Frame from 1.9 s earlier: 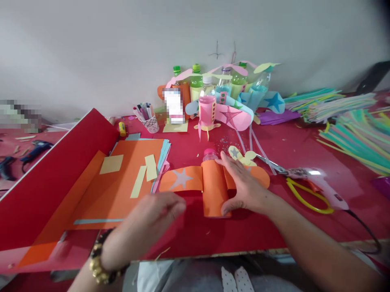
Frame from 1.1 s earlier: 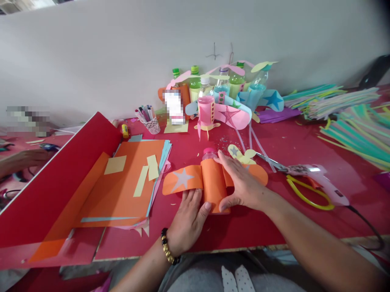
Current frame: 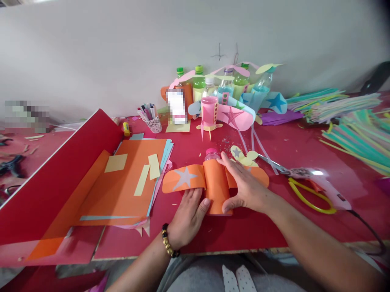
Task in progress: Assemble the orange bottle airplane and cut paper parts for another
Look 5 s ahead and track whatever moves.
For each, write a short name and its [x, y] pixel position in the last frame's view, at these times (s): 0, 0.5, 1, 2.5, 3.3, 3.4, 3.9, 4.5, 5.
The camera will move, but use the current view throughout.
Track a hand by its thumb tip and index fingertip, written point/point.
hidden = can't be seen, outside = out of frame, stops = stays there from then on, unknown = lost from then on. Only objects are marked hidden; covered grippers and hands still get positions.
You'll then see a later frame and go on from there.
orange paper wing with star: [184, 178] [184, 175] [185, 175] [182, 175] [196, 176] [196, 176] [188, 175] stops
orange paper-wrapped bottle: [216, 184] [217, 185] [217, 185] [216, 185] [217, 187] [216, 186] [223, 192] stops
pink hot glue gun: [322, 179] [322, 179] [322, 179] [322, 179] [322, 179] [322, 179] [322, 179] [318, 176] [375, 181]
left hand: [206, 201]/[208, 190] [205, 190]/[206, 198] [204, 188]/[205, 198] [204, 190]/[207, 195] [203, 185]/[202, 165] [203, 187]/[202, 167] [208, 225]/[214, 199] [208, 211]/[226, 197] [236, 176]/[238, 175]
right hand: [223, 213]/[225, 153] [223, 213]/[226, 152] [223, 213]/[225, 153] [222, 213]/[226, 155] [228, 208]/[228, 159] [228, 208]/[228, 159] [277, 179]/[268, 171] [322, 188]/[324, 181] [351, 198]/[347, 192]

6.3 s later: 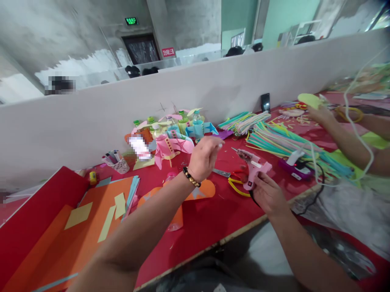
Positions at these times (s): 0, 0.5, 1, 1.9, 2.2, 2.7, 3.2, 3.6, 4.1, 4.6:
pink hot glue gun: [254, 166] [233, 160] [231, 160] [228, 162] [228, 162] [225, 166] [224, 163] stops
long translucent glue stick: [219, 145] [185, 256] [193, 270] [199, 250] [199, 248] [186, 252] [195, 246] [195, 245] [204, 233] [206, 228]
left hand: [218, 148]/[225, 146] [204, 174]/[217, 180] [229, 189]/[229, 195] [223, 181]/[216, 183] [221, 181]/[217, 184] [221, 190]/[218, 194] [217, 183]/[220, 193] [220, 184]/[215, 190] [223, 187]/[216, 186] [223, 195]/[219, 194]
right hand: [254, 177]/[255, 173] [230, 175]/[233, 162] unknown

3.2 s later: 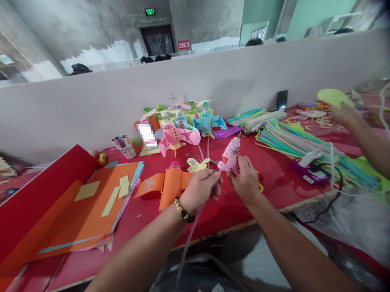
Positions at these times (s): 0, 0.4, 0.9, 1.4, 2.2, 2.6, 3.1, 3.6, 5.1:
pink hot glue gun: [230, 156] [229, 156] [227, 156] [229, 156] [226, 157] [212, 161] [214, 157] [211, 158] [222, 154]
long translucent glue stick: [191, 232] [191, 230] [201, 221] [203, 217] [262, 216] [252, 213] [255, 197] [238, 155] [257, 163]
yellow paper tail with stars: [195, 165] [195, 165] [195, 165] [195, 165] [195, 165] [195, 165] [195, 165] [195, 165] [192, 148]
yellow paper propeller: [205, 162] [205, 162] [205, 162] [205, 162] [205, 162] [205, 162] [205, 162] [205, 162] [198, 148]
left hand: [220, 172]/[222, 183] [223, 173]/[217, 180] [226, 177]/[218, 177] [225, 184]/[221, 184] [235, 244]/[238, 232] [161, 217]/[165, 213] [158, 189]/[161, 187] [158, 164]/[161, 162] [185, 149]/[182, 144]
right hand: [229, 168]/[232, 157] [229, 168]/[231, 157] [229, 170]/[229, 160] [229, 168]/[229, 161] [220, 166]/[217, 162] [209, 169]/[205, 168] [212, 165]/[204, 165] [211, 165]/[203, 164] [221, 161]/[215, 158]

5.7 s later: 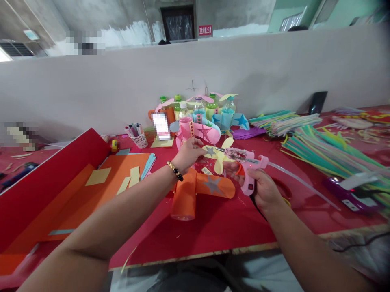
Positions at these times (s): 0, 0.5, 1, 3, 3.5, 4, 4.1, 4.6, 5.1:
pink hot glue gun: [248, 162] [251, 162] hidden [208, 203] [211, 202] [208, 199] [207, 198] [212, 202] [233, 182]
long translucent glue stick: [306, 182] [308, 183] hidden [270, 197] [272, 196] [270, 194] [270, 194] [273, 193] [278, 161]
yellow paper tail with stars: [214, 153] [213, 151] [191, 150] [180, 199] [180, 199] [180, 202] [179, 203] [178, 200] [171, 197]
yellow paper propeller: [222, 156] [225, 162] hidden [230, 178] stops
left hand: [207, 152]/[203, 145] [204, 150]/[200, 144] [181, 149]/[176, 146] [166, 216]/[174, 215] [165, 215]/[173, 212] [164, 218]/[173, 218] [164, 218]/[172, 218] [162, 215]/[170, 214] [155, 207]/[159, 206]

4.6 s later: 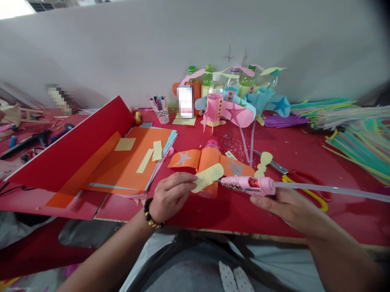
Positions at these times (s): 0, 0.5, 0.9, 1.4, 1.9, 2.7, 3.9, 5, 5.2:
pink hot glue gun: [252, 185] [275, 169] [296, 180] [295, 193] [287, 206] stops
long translucent glue stick: [334, 190] [336, 154] [362, 169] [360, 175] [354, 188] stops
yellow paper tail with stars: [207, 177] [201, 172] [197, 172] [203, 168] [208, 177] [205, 181] [205, 182] [209, 182] [209, 182]
left hand: [188, 188]/[198, 189] [183, 180]/[189, 179] [180, 173]/[180, 171] [181, 168]/[178, 165] [190, 173]/[184, 170] [192, 178]/[185, 170] [192, 181]/[184, 174] [195, 188]/[201, 184] [195, 188]/[202, 183]
right hand: [251, 202]/[241, 197] [269, 180]/[273, 184] [299, 184]/[298, 193] [306, 201]/[294, 191] [269, 189]/[267, 177] [219, 182]/[222, 180] [219, 184]/[217, 184] [218, 186]/[215, 184] [218, 185]/[212, 183]

